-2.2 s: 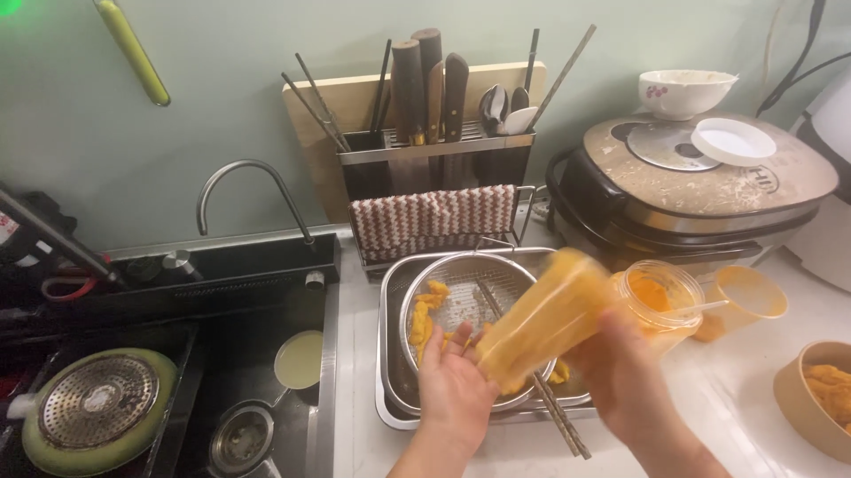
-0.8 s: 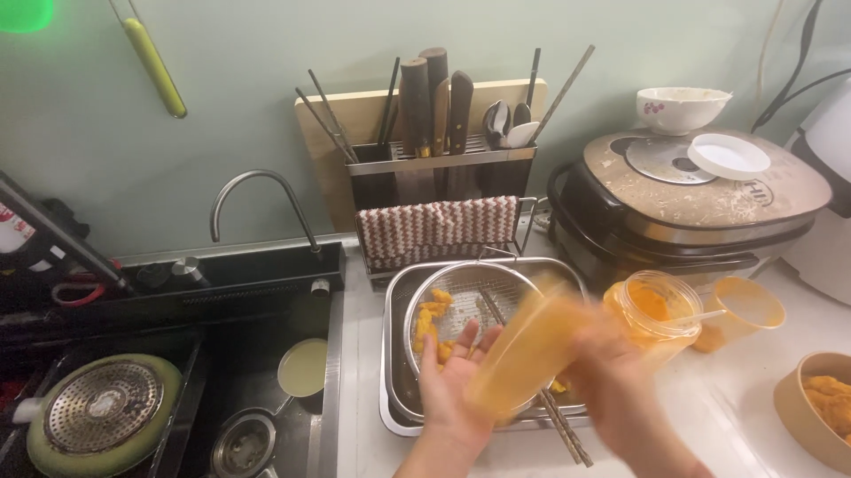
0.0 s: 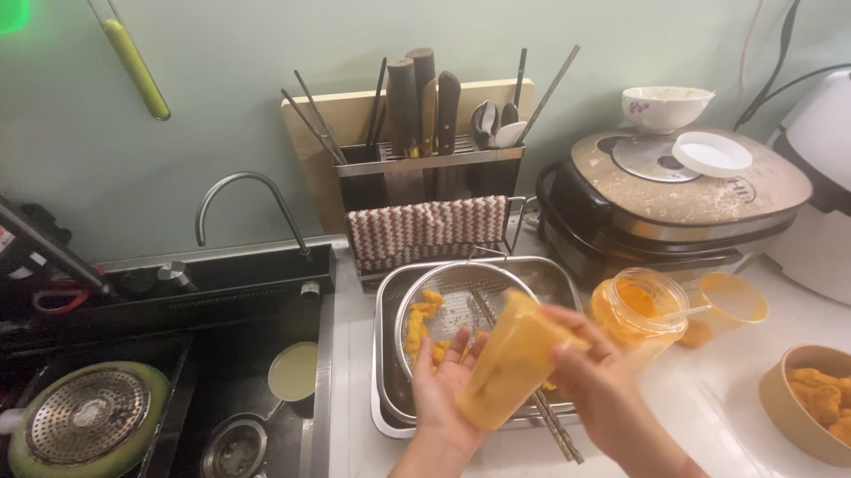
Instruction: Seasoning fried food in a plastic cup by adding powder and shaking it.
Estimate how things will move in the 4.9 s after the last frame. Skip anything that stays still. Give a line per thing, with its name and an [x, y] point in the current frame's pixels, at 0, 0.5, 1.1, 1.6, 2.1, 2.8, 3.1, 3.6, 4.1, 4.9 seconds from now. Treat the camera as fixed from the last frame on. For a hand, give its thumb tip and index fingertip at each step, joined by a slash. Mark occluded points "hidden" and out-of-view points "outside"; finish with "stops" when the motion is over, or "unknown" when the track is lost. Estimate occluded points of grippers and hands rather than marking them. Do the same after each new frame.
clear plastic shaker cup: [516, 362] [519, 355] [521, 350] [516, 352] [511, 353] [511, 358] [513, 354] [514, 363] [518, 340] [523, 353]
orange-dusted plastic cup lid: [545, 319] [549, 309] [556, 299] [552, 299] [545, 313] [545, 315] [547, 314] [549, 324] [552, 309] [561, 305]
left hand: [425, 335]/[466, 333] [429, 336]/[465, 334] [445, 337]/[478, 334] [436, 337]/[471, 334] [439, 333]/[472, 330] [439, 334]/[470, 333] [444, 335]/[471, 331] [449, 337]/[476, 337] [513, 366]/[488, 325] [425, 337]/[473, 330]
right hand: [580, 330]/[555, 305] [570, 332]/[554, 307] [585, 336]/[568, 303] [576, 326]/[554, 302] [578, 324]/[557, 293] [580, 332]/[560, 307] [579, 330]/[560, 301] [584, 334]/[562, 311] [584, 326]/[567, 302] [588, 339]/[573, 317]

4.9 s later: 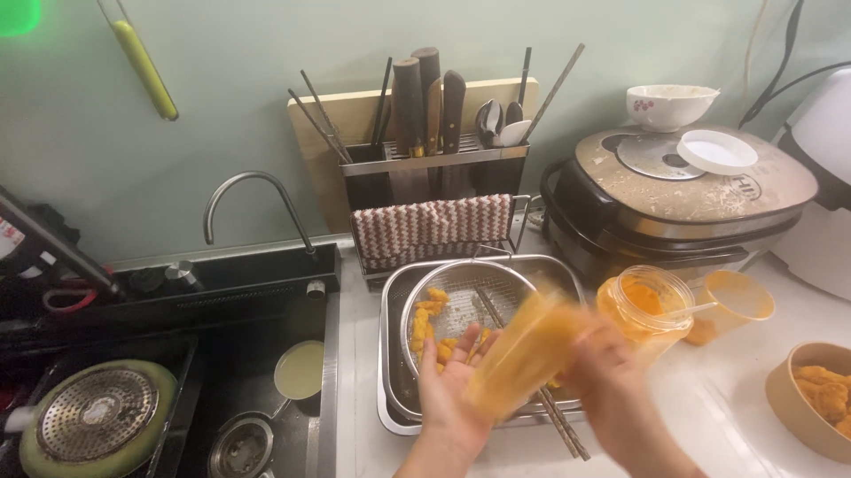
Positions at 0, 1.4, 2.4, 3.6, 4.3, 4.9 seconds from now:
clear plastic shaker cup: [524, 355] [553, 319] [539, 337] [518, 343] [534, 350] [513, 371]
orange-dusted plastic cup lid: [561, 307] [595, 283] [579, 294] [549, 312] [571, 305] [545, 334]
left hand: [426, 339]/[474, 332] [435, 340]/[471, 338] [439, 341]/[469, 340] [507, 368]/[492, 333] [423, 342]/[472, 338] [431, 350]/[469, 344]
right hand: [589, 340]/[573, 318] [591, 325]/[561, 301] [590, 335]/[563, 314] [572, 341]/[559, 310] [593, 339]/[571, 318] [575, 347]/[560, 321]

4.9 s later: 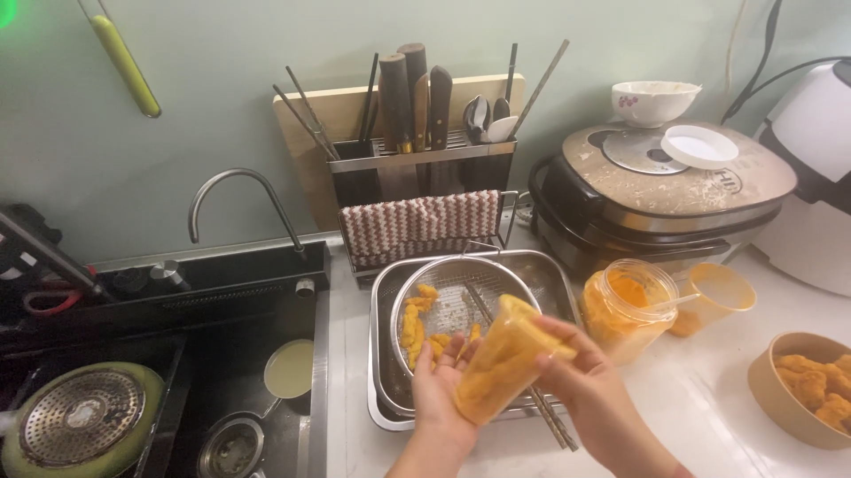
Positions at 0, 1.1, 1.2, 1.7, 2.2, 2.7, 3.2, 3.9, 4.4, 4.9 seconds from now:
clear plastic shaker cup: [507, 362] [541, 320] [501, 360] [529, 334] [534, 345] [512, 367] [512, 364] [525, 349] [504, 359] [508, 361]
orange-dusted plastic cup lid: [537, 325] [582, 286] [531, 316] [564, 291] [569, 305] [543, 325] [544, 323] [547, 308] [537, 320] [539, 317]
left hand: [425, 343]/[463, 338] [439, 338]/[465, 339] [441, 337]/[467, 337] [463, 339]/[472, 331] [469, 337]/[532, 367] [424, 338]/[476, 332] [427, 342]/[475, 335] [486, 346]/[495, 342] [425, 328]/[483, 325] [423, 337]/[473, 330]
right hand: [567, 338]/[552, 313] [573, 324]/[550, 301] [567, 330]/[547, 308] [582, 319]/[564, 298] [587, 337]/[568, 297] [575, 338]/[555, 314] [577, 337]/[555, 313] [564, 335]/[555, 296] [572, 330]/[552, 305] [572, 333]/[553, 307]

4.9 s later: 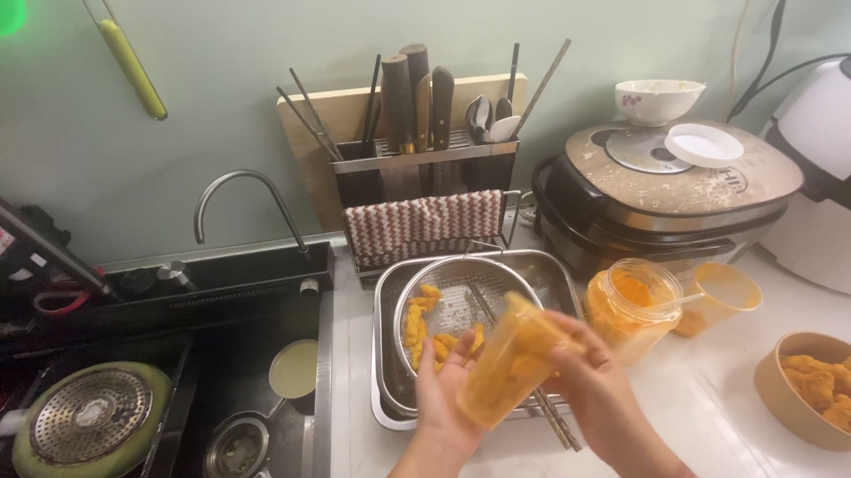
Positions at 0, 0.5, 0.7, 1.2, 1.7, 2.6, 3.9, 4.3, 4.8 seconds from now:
clear plastic shaker cup: [509, 364] [524, 364] [514, 369] [559, 389] [577, 383] [451, 331] outside [817, 368] outside
orange-dusted plastic cup lid: [540, 320] [556, 322] [545, 327] [586, 365] [624, 359] [672, 379] stops
pair of dark chopsticks: [541, 398] [541, 398] [541, 398] [541, 398] [541, 398] [537, 360] outside outside outside
left hand: [424, 340]/[473, 333] [446, 342]/[484, 341] [455, 336]/[493, 342] [567, 442]/[559, 387] [608, 425]/[585, 387] [488, 364]/[458, 315] outside/[840, 361] [842, 406]/[798, 353] outside/[832, 360]
right hand: [573, 336]/[554, 310] [586, 339]/[565, 313] [581, 340]/[559, 316] [582, 315]/[546, 331] [636, 367]/[613, 323] [549, 422]/[528, 399] outside outside outside

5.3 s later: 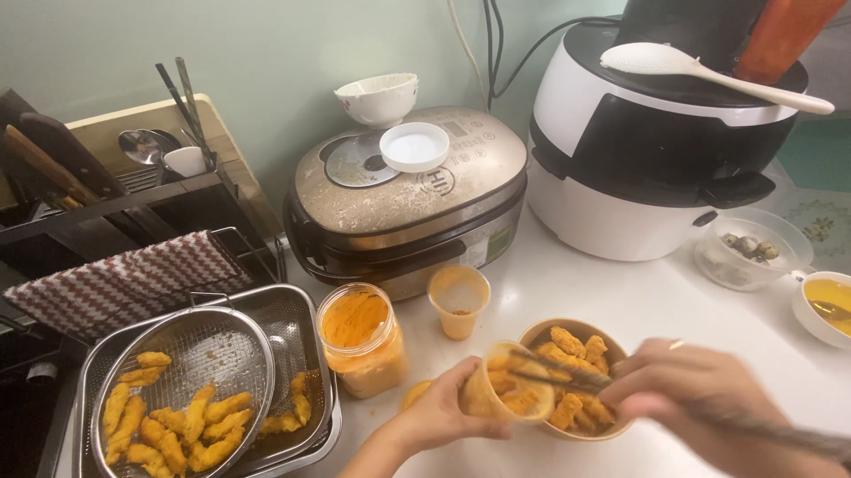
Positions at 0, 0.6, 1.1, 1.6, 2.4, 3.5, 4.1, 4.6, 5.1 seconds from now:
clear plastic shaker cup: [507, 386] [506, 390] [494, 378] [512, 391] [497, 376] [519, 385] [496, 369] [507, 372] [519, 390]
pair of dark chopsticks: [665, 401] [679, 419] [699, 370] [681, 414] [715, 391] [674, 402] [723, 354] [730, 358] [680, 438]
left hand: [507, 441]/[506, 377] [511, 431]/[500, 366] [500, 422]/[491, 363] [519, 433]/[510, 368] [500, 421]/[490, 359] [529, 428]/[514, 356] [505, 408]/[484, 348] [514, 413]/[495, 349] [523, 429]/[509, 360]
right hand: [626, 409]/[617, 402] [646, 422]/[631, 408] [654, 361]/[650, 367] [636, 424]/[617, 404] [684, 388]/[687, 392] [632, 396]/[613, 397] [742, 322]/[703, 344] [764, 336]/[737, 346] [605, 444]/[588, 420]

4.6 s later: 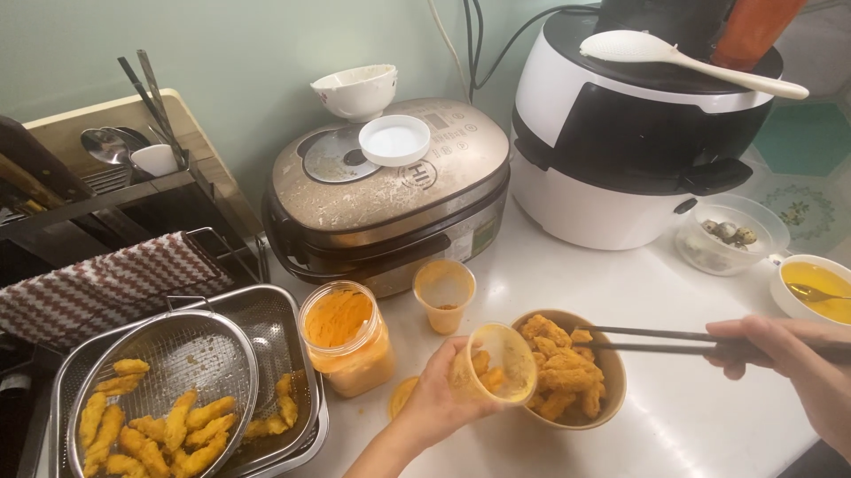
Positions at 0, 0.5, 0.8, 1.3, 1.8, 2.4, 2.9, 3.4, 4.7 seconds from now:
clear plastic shaker cup: [493, 366] [505, 384] [514, 390] [478, 368] [501, 388] [472, 372] [487, 385] [509, 401] [655, 386]
pair of dark chopsticks: [711, 344] [663, 427] [630, 396] [674, 373] [656, 433] [678, 342] [669, 362] [591, 427] outside
left hand: [501, 408]/[482, 344] [511, 423]/[495, 354] [509, 430]/[501, 360] [484, 410]/[465, 350] [504, 432]/[493, 362] [477, 415]/[464, 353] [490, 425]/[478, 356] [507, 451]/[514, 372] [673, 433]/[649, 370]
right hand: [743, 321]/[718, 331] [590, 435]/[574, 412] [565, 417]/[565, 407] [620, 352]/[616, 360] [582, 440]/[563, 411] [633, 328]/[626, 343] [671, 349]/[652, 352] [532, 443]/[532, 421] outside

